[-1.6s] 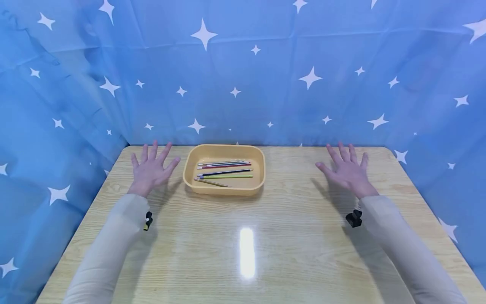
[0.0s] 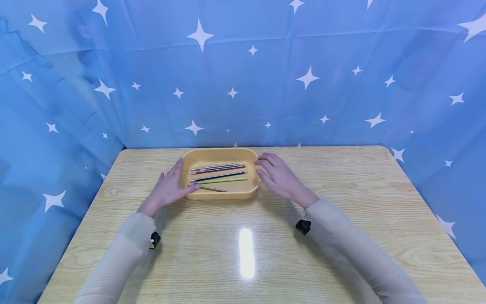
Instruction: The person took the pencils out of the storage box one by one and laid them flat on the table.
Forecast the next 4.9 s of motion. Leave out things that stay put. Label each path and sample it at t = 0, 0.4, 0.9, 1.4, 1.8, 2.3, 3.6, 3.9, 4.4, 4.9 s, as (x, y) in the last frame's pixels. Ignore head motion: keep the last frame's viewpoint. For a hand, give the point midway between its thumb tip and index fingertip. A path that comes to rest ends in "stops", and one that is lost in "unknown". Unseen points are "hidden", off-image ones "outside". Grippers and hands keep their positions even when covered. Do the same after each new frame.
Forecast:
tan wooden pencil: (210, 189) (210, 189) (210, 189) (210, 189) (213, 189) (216, 190) (247, 166) (272, 170) (299, 176) (318, 178)
right hand: (262, 167) (237, 175) (225, 185) (221, 189) (219, 192) (217, 189) (251, 165) (272, 166) (302, 171) (321, 171)

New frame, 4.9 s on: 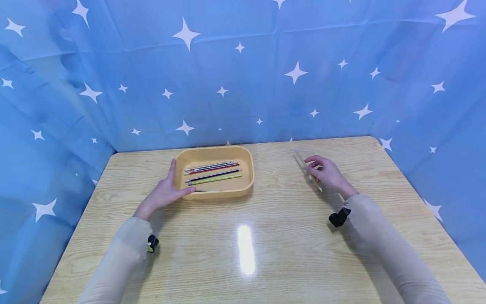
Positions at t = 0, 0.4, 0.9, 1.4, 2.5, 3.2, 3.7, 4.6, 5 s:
right hand: (312, 165) (323, 165) (321, 167) (321, 166) (281, 160) (241, 163) (220, 177) (217, 188) (218, 187)

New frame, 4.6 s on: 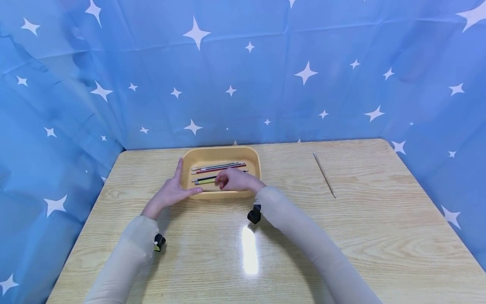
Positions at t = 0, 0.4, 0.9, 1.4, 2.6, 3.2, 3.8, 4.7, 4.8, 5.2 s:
tan wooden pencil: (216, 191) (216, 189) (216, 189) (217, 187) (213, 172) (231, 165) (250, 166) (283, 172) (287, 172) (305, 175)
right hand: (224, 188) (224, 187) (225, 187) (225, 186) (222, 175) (239, 170) (258, 169) (290, 174) (294, 175) (311, 177)

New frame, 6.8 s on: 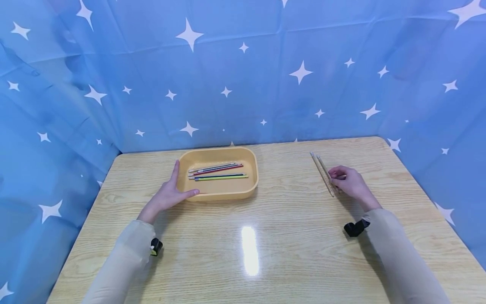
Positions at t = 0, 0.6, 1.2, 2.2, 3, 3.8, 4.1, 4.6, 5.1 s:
right hand: (336, 177) (336, 175) (314, 175) (256, 172) (227, 183) (222, 189) (222, 190) (223, 190) (222, 183)

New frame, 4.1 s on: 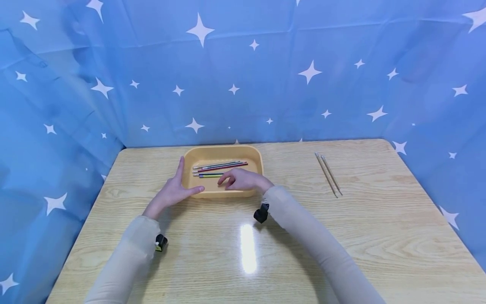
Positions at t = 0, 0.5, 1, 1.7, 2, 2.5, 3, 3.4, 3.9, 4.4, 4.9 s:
pink pencil: hidden hidden (219, 182) (222, 178) (226, 176) (240, 173) (259, 171) (280, 172) (307, 170) (330, 170) (340, 173)
right hand: (227, 188) (228, 188) (227, 181) (227, 178) (231, 178) (247, 175) (267, 173) (286, 171) (314, 170) (338, 170) (347, 173)

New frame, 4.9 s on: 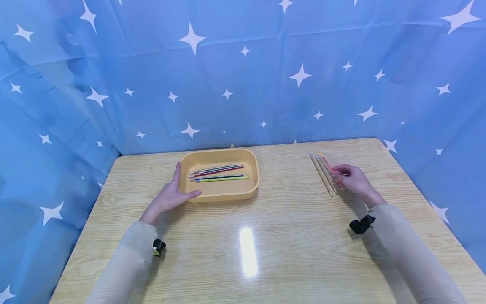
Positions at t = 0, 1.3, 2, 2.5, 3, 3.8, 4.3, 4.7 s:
right hand: (340, 172) (338, 174) (340, 171) (318, 166) (274, 166) (236, 170) (228, 175) (220, 180)

